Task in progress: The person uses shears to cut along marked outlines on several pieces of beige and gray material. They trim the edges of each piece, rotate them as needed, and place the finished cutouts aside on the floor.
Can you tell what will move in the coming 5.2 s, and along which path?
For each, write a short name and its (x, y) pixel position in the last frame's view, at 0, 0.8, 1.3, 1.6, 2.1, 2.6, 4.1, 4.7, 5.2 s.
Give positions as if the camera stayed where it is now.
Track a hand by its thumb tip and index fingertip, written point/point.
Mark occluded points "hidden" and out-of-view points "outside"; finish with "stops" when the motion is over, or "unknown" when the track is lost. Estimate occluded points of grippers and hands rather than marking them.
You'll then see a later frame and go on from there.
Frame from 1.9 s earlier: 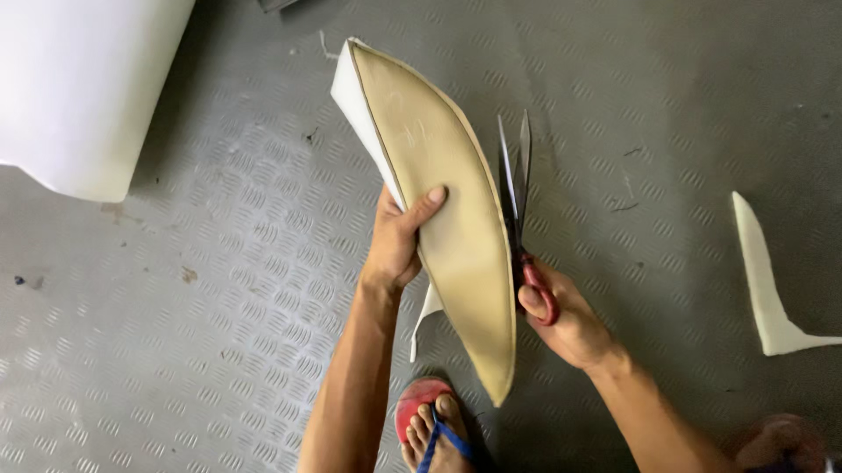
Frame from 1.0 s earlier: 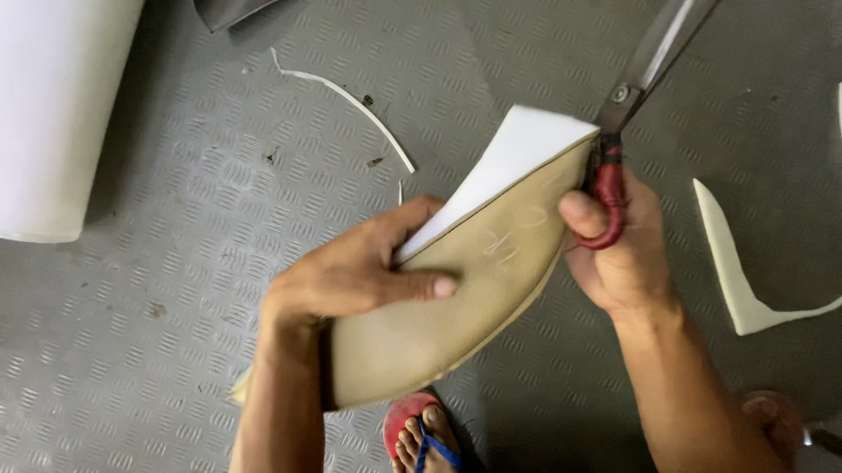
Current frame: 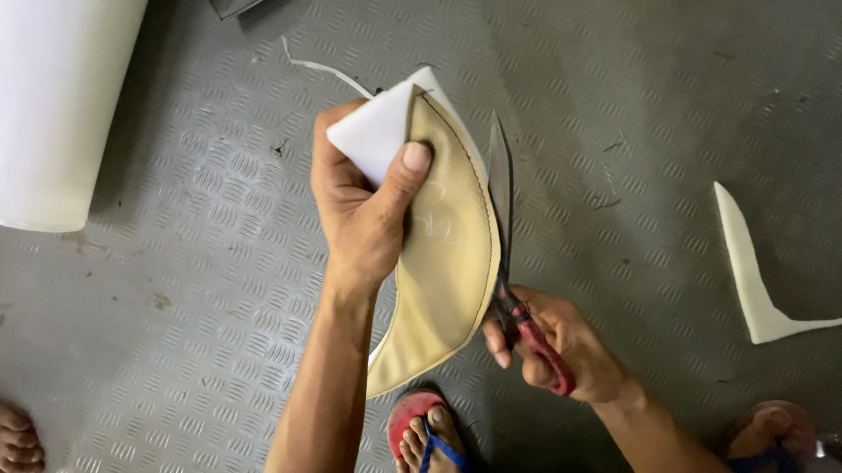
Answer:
red-handled shears: (507, 289) (512, 266) (516, 256) (523, 243) (524, 229) (572, 153) (518, 284) stops
beige foam-backed leather panel: (441, 250) (441, 240) (444, 243) (452, 242) (447, 243) (457, 271) (379, 115) (367, 122) (389, 143)
left hand: (418, 150)/(388, 128) (429, 135)/(402, 102) (449, 145)/(429, 111) (467, 163)/(455, 116) (479, 178)/(470, 138) (502, 188)/(497, 94) (419, 157)/(418, 135) (411, 162)/(408, 134) (432, 188)/(431, 165)
right hand: (511, 340)/(490, 323) (532, 357)/(519, 333) (549, 347)/(518, 318) (563, 332)/(519, 295) (526, 317)/(522, 290) (531, 228)/(532, 186) (537, 360)/(504, 305) (533, 367)/(508, 319) (529, 362)/(507, 317)

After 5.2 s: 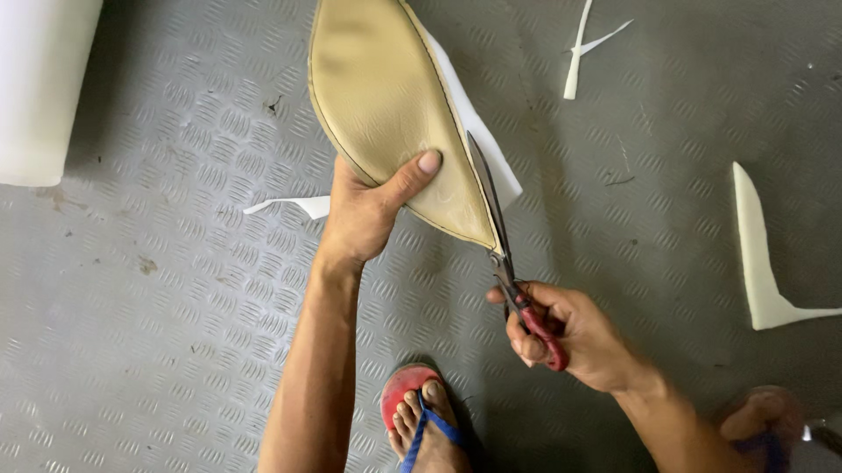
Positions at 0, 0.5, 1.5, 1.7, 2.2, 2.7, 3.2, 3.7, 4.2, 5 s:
red-handled shears: (505, 267) (507, 272) (507, 288) (505, 264) (508, 250) (514, 241) (531, 260) (557, 258) (513, 262) (526, 257)
beige foam-backed leather panel: (388, 105) (402, 125) (425, 160) (437, 173) (453, 194) (460, 213) (469, 233) (472, 242) (448, 229) (450, 242)
left hand: (433, 159)/(431, 134) (447, 203)/(443, 176) (445, 215)/(444, 185) (453, 233)/(453, 195) (461, 257)/(467, 223) (465, 277)/(478, 245) (473, 301)/(485, 259) (475, 311)/(488, 266) (471, 175)/(456, 125) (485, 206)/(437, 119)
right hand: (515, 343)/(493, 297) (514, 336)/(488, 300) (511, 331)/(488, 326) (518, 311)/(488, 305) (521, 289)/(486, 288) (522, 278)/(480, 270) (505, 290)/(522, 297) (517, 302)/(496, 271) (524, 331)/(482, 302) (527, 320)/(483, 282)

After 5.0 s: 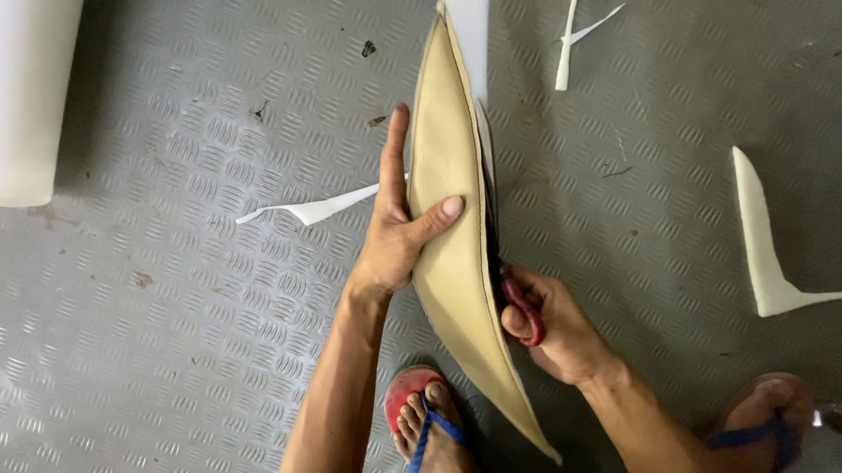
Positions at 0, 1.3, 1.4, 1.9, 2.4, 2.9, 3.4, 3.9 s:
red-handled shears: (497, 256) (510, 207) (510, 208) (534, 177) (542, 164) (523, 22) (506, 75) (506, 75)
beige foam-backed leather panel: (450, 236) (459, 239) (459, 238) (418, 223) outside stops
left hand: (461, 204)/(409, 119) (467, 265)/(437, 168) (468, 265)/(437, 169) (423, 260)/(388, 142) outside (304, 6)/outside outside outside
right hand: (513, 316)/(471, 278) (520, 265)/(498, 248) (520, 265)/(499, 249) (521, 231)/(509, 208) (512, 205)/(516, 184) (480, 65)/(518, 25) outside outside

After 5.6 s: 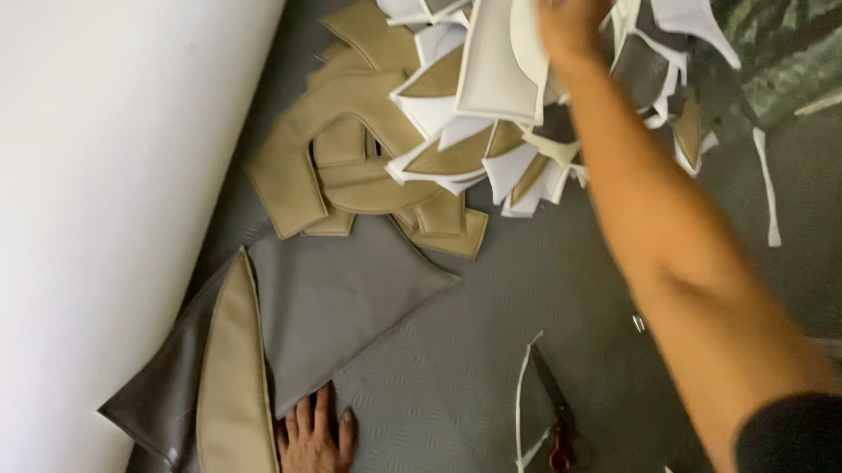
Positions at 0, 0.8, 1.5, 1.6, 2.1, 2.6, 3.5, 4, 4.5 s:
red-handled shears: (558, 414) (558, 414) (558, 414) (558, 414) (602, 455) outside outside outside outside
gray foam-backed leather panel: hidden (507, 457) outside outside outside outside outside outside outside
left hand: (348, 411)/(321, 375) (351, 448)/(317, 421) outside outside outside outside outside outside outside
right hand: (517, 13)/outside (494, 465)/outside outside outside outside outside outside outside outside

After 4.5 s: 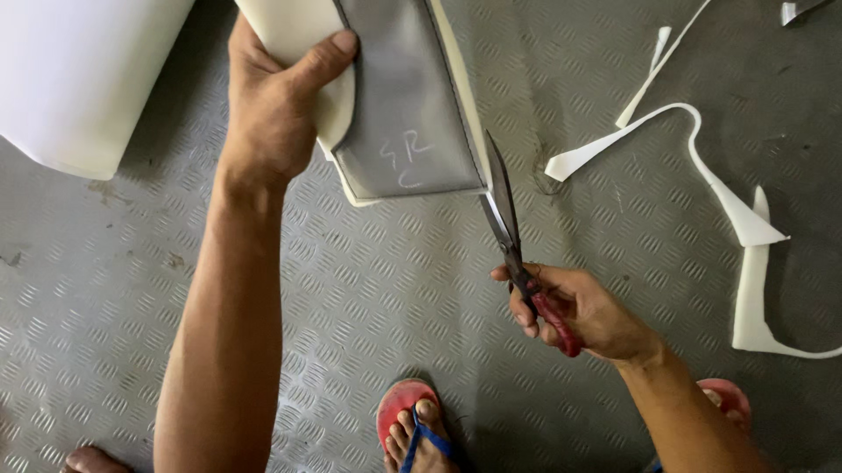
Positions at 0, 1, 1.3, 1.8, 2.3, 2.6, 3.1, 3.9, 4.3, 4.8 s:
red-handled shears: (514, 259) (510, 257) (512, 252) (515, 236) (533, 209) (541, 208) (511, 228) (512, 233) (495, 231) (503, 229)
gray foam-backed leather panel: (392, 66) (423, 79) (438, 90) (447, 114) (461, 122) (473, 136) (473, 138) (493, 153) (476, 148) (465, 166)
left hand: (353, 40)/(339, 7) (409, 78)/(404, 40) (427, 99)/(430, 66) (439, 125)/(439, 89) (444, 156)/(449, 116) (456, 178)/(462, 131) (466, 170)/(472, 131) (467, 214)/(483, 165) (491, 126)/(495, 90) (480, 163)/(490, 125)
right hand: (530, 321)/(497, 277) (533, 331)/(492, 281) (538, 317)/(494, 274) (559, 306)/(527, 301) (548, 264)/(520, 261) (555, 266)/(518, 256) (543, 303)/(502, 288) (543, 305)/(525, 297) (530, 323)/(479, 266) (554, 325)/(489, 269)

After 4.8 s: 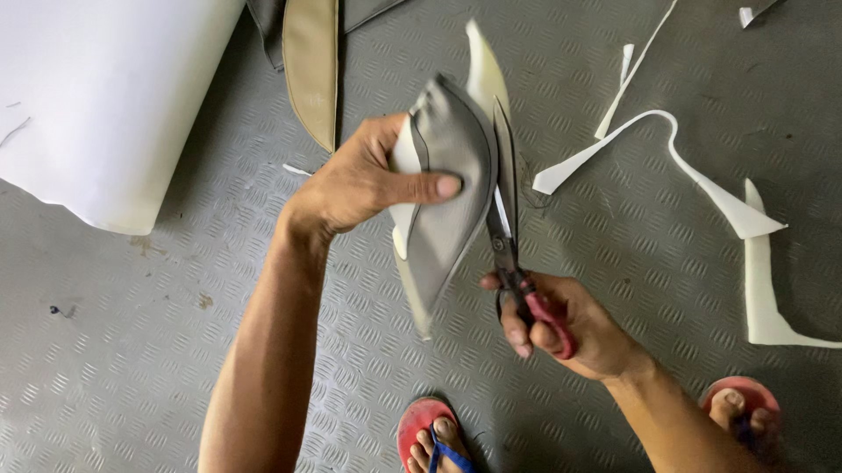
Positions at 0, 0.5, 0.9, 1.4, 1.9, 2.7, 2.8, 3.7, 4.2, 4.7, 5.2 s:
red-handled shears: (504, 252) (511, 258) (530, 244) (604, 157) (599, 150) (632, 141) (637, 138) (664, 148) (557, 220) (545, 264) (530, 257)
gray foam-backed leather panel: (445, 197) (435, 213) (437, 229) (495, 267) (492, 293) (515, 297) (503, 294) (486, 221) (431, 130) (405, 111) (399, 115)
left hand: (457, 193)/(464, 159) (442, 219)/(461, 182) (452, 244)/(466, 211) (549, 247)/(527, 231) (538, 267)/(516, 252) (522, 259)/(537, 255) (524, 258)/(542, 250) (521, 321)/(547, 332) (462, 157)/(458, 123) (445, 148)/(444, 116) (442, 154)/(438, 124)
right hand: (540, 334)/(484, 288) (551, 338)/(496, 294) (548, 318)/(504, 275) (545, 252)/(556, 195) (547, 248)/(554, 192) (572, 237)/(579, 184) (577, 236)/(584, 183) (581, 215)/(612, 168) (574, 305)/(527, 241) (623, 346)/(522, 295) (548, 347)/(515, 291)

